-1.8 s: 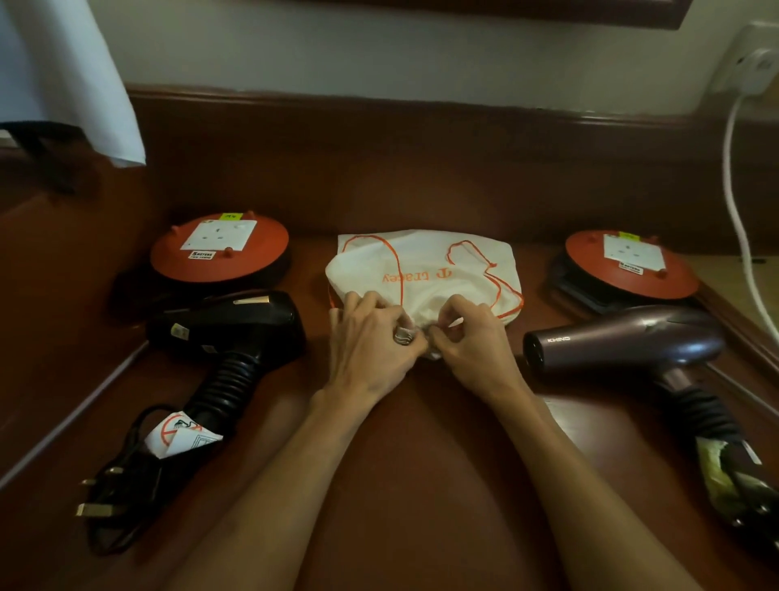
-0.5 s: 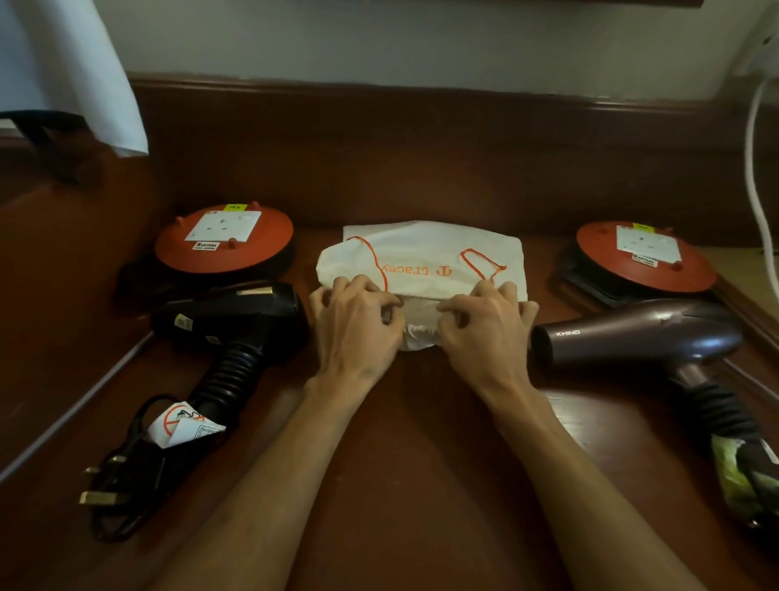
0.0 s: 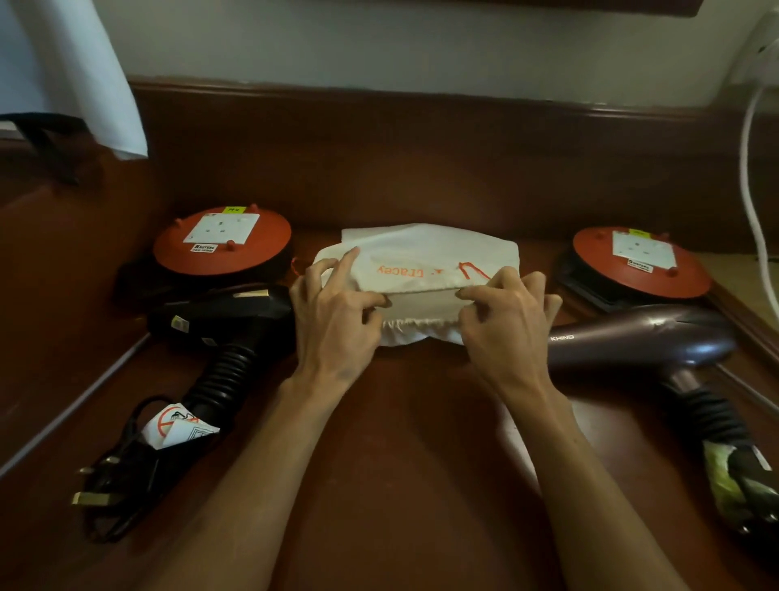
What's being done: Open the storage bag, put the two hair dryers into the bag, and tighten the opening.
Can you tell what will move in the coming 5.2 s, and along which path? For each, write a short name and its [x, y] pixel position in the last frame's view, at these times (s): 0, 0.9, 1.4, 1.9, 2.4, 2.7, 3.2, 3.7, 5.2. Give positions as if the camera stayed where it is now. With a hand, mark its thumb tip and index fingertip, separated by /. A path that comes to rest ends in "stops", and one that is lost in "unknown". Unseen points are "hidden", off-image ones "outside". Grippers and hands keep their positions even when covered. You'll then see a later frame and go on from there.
white drawstring bag: [419, 280] [429, 295] [432, 294] [419, 288] [420, 318] [425, 333] [422, 321] [433, 351] [457, 398]
metallic purple hair dryer: [682, 372] [682, 372] [682, 372] [682, 372] [682, 372] [682, 372] [664, 366] [704, 398] [524, 371]
left hand: [372, 311]/[381, 301] [376, 306]/[363, 304] [342, 338]/[354, 271] [297, 300]/[283, 277] [294, 363]/[296, 329] [341, 402]/[330, 395] [486, 377]/[484, 365] [507, 333]/[502, 329] [587, 306]/[582, 294]
right hand: [474, 301]/[463, 283] [508, 297]/[491, 293] [547, 310]/[547, 265] [561, 321]/[551, 315] [552, 388]/[542, 359] [552, 404]/[546, 393] [665, 419]/[707, 335] [740, 476]/[771, 357] [522, 465]/[539, 347]

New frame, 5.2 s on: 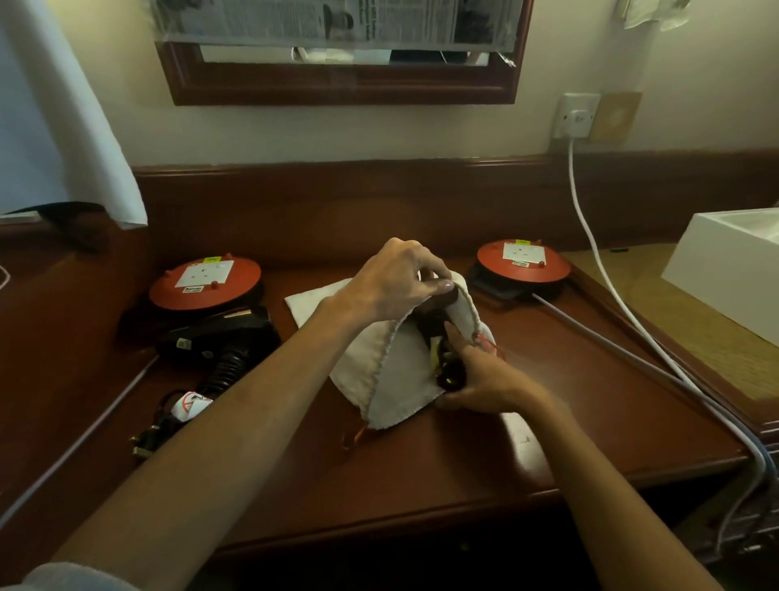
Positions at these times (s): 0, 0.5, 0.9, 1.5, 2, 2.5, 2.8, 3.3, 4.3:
white drawstring bag: [387, 353] [397, 341] [399, 312] [379, 325] [382, 297] [362, 187] [378, 212] [374, 175] [373, 338]
metallic purple hair dryer: [441, 341] [452, 325] hidden hidden hidden hidden hidden hidden hidden
left hand: [452, 282]/[451, 277] [475, 293]/[475, 289] [431, 334]/[425, 312] [330, 393]/[307, 393] [279, 276]/[277, 271] [269, 29]/[261, 24] [266, 49]/[255, 47] [278, 147]/[276, 147] [378, 338]/[367, 326]
right hand: [440, 398]/[445, 321] [452, 334]/[464, 320] [465, 349]/[467, 351] [463, 377]/[473, 335] [502, 299]/[502, 316] [514, 123]/[513, 132] [510, 102]/[503, 108] [507, 156]/[500, 151] [411, 325]/[405, 315]

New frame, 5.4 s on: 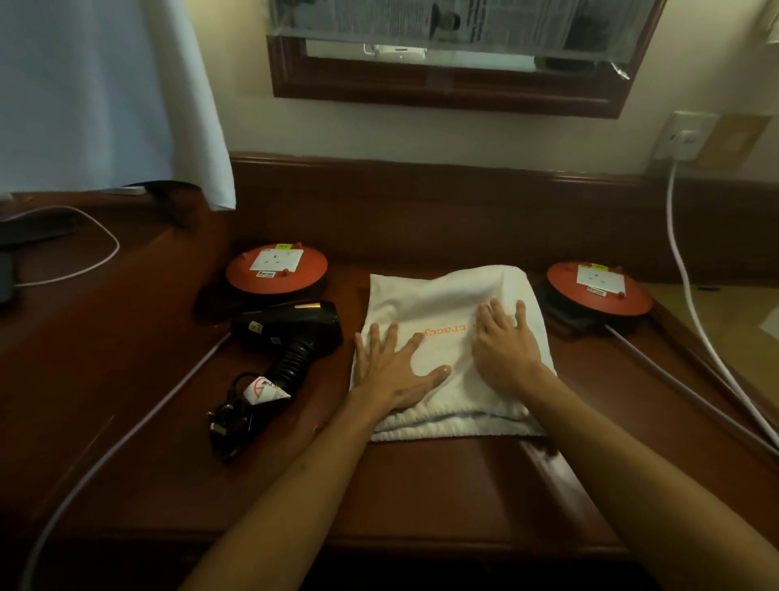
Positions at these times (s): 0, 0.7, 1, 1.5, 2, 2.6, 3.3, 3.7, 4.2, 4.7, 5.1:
white drawstring bag: [450, 351] [501, 396] [501, 396] [452, 364] [504, 351] [494, 363] [491, 367] [488, 361] [473, 353] [472, 351] [465, 355]
black hair dryer: [285, 363] [294, 349] [424, 338] [542, 386] [511, 430] [467, 399] [446, 362] [456, 398] hidden hidden hidden
left hand: [448, 366]/[418, 330] [314, 374]/[285, 349] [435, 381]/[415, 342] [456, 405]/[449, 388] [446, 310]/[446, 309] [458, 298]/[459, 289] [472, 324]/[471, 314] [492, 347]/[493, 338] [448, 409]/[456, 380] [407, 407]/[384, 363] [351, 401]/[342, 401]
right hand: [477, 347]/[477, 314] [453, 390]/[458, 364] [445, 379]/[433, 352] [565, 379]/[524, 373] [526, 429]/[501, 416] [471, 448]/[476, 374] [414, 366]/[437, 334] [449, 427]/[473, 391] [538, 445]/[544, 429] [580, 438]/[580, 425] [568, 434]/[574, 447]

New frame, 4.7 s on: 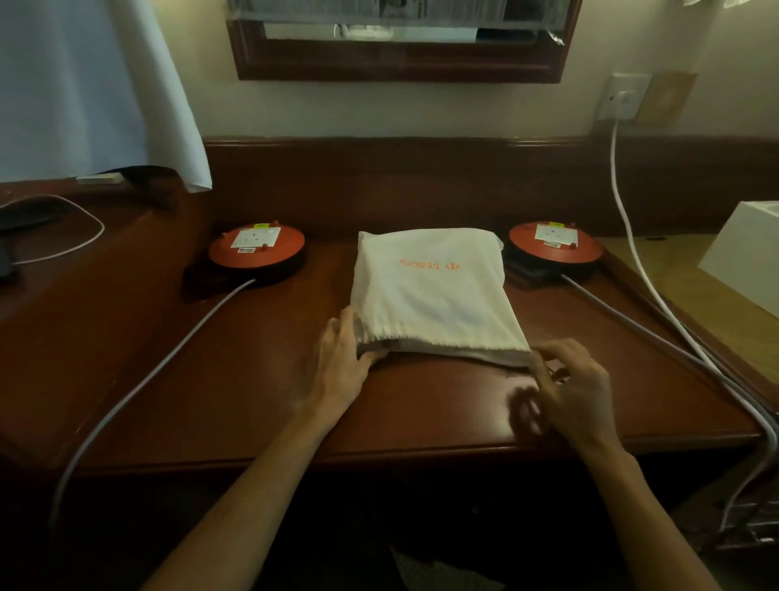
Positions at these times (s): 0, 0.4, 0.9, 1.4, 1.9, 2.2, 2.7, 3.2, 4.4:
white drawstring bag: [433, 292] [428, 296] [425, 296] [423, 288] [424, 218] [420, 215] [418, 217] [413, 241] [422, 334]
left hand: [383, 351]/[360, 315] [332, 346]/[323, 346] [333, 367]/[320, 333] [354, 338]/[356, 319] [380, 150]/[362, 141] [335, 121]/[320, 121] [295, 114]/[279, 113] [268, 141]/[253, 142] [419, 281]/[403, 262]
right hand: [530, 358]/[530, 348] [523, 359]/[528, 370] [536, 363]/[544, 338] [465, 337]/[476, 350] [519, 132]/[517, 148] [539, 121]/[542, 141] [560, 134]/[565, 151] [606, 165]/[612, 188] [440, 280]/[450, 254]

